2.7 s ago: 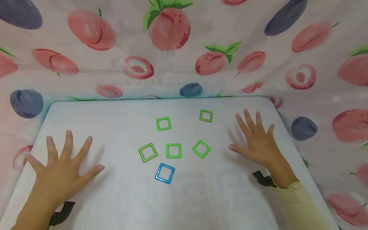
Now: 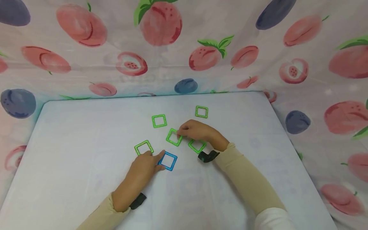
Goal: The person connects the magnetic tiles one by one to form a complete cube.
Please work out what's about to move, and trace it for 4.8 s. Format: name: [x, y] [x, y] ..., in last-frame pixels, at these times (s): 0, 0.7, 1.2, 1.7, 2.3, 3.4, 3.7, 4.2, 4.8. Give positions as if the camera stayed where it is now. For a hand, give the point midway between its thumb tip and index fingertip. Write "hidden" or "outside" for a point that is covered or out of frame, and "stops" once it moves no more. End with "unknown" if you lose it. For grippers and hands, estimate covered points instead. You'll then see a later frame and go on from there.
blue square magnetic tile: [168, 161] [168, 161] [168, 161] [169, 159] [169, 160] [175, 158] stops
green square magnetic tile: [175, 137] [172, 147] [171, 149] [170, 148] [171, 149] [170, 151] stops
right hand: [179, 135] [176, 146] [175, 149] [176, 149] [177, 150] [174, 145] [186, 133] [200, 140] [201, 142]

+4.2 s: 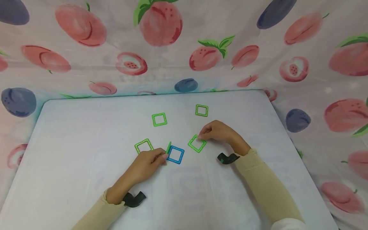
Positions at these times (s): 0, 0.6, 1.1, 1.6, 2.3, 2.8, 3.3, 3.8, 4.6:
green square magnetic tile: [197, 144] [198, 144] [193, 140] [184, 135] [183, 136] [179, 142] stops
right hand: [200, 138] [201, 140] [197, 140] [186, 138] [184, 139] [180, 144] stops

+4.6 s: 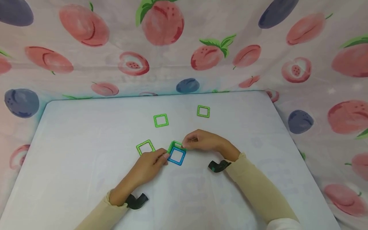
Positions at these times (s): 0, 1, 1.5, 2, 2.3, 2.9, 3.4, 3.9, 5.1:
blue square magnetic tile: [177, 156] [174, 161] [174, 164] [174, 164] [174, 165] [174, 165] [173, 159] [171, 153] [171, 153]
green square magnetic tile: [171, 148] [166, 162] [167, 164] [166, 165] [166, 165] [166, 166] [166, 162] [164, 158] [165, 158]
green square magnetic tile: [179, 146] [171, 150] [173, 153] [173, 153] [173, 154] [172, 154] [170, 150] [166, 144] [166, 144]
green square magnetic tile: [145, 148] [145, 148] [145, 148] [145, 148] [145, 149] [146, 148] [159, 129] [183, 132] [177, 144]
left hand: [170, 157] [168, 153] [169, 156] [168, 156] [168, 156] [168, 157] [166, 153] [163, 149] [163, 149]
right hand: [184, 147] [176, 150] [176, 148] [157, 138] [148, 142] [149, 143] [166, 128] [187, 134] [178, 148]

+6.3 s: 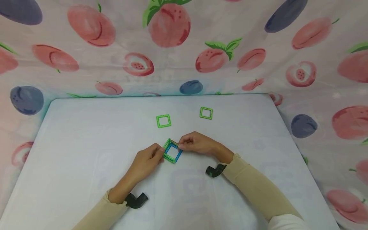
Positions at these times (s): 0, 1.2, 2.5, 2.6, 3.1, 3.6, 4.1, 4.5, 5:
green square magnetic tile: [169, 158] [176, 161] stops
green square magnetic tile: [167, 145] [168, 153] [168, 152] stops
green square magnetic tile: [164, 121] [164, 121] [164, 121] [164, 121] [164, 118] [167, 121] [169, 121] [185, 130] [185, 148]
left hand: [165, 152] [166, 144] [171, 149] stops
right hand: [180, 148] [179, 144] [170, 123] [167, 115] [164, 114] [167, 117] [174, 121] [188, 132] [190, 153]

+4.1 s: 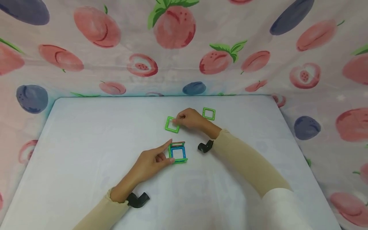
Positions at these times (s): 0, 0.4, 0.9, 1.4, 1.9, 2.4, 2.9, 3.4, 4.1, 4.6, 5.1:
green square magnetic tile: [173, 125] [189, 134] [189, 151] stops
right hand: [177, 123] [191, 135] [194, 156] [189, 157] [186, 157] [184, 153] stops

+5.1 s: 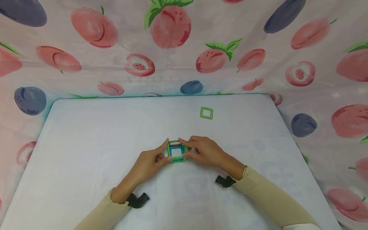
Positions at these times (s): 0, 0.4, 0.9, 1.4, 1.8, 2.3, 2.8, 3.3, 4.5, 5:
green square magnetic tile: [206, 112] [206, 112] [206, 112] [206, 112] [206, 112] [207, 113] [209, 112] [197, 129] [177, 149] [177, 149]
right hand: [182, 149] [182, 149] [184, 148] [183, 149] [198, 121] [210, 110] [213, 112] [201, 127] [179, 143] [181, 156]

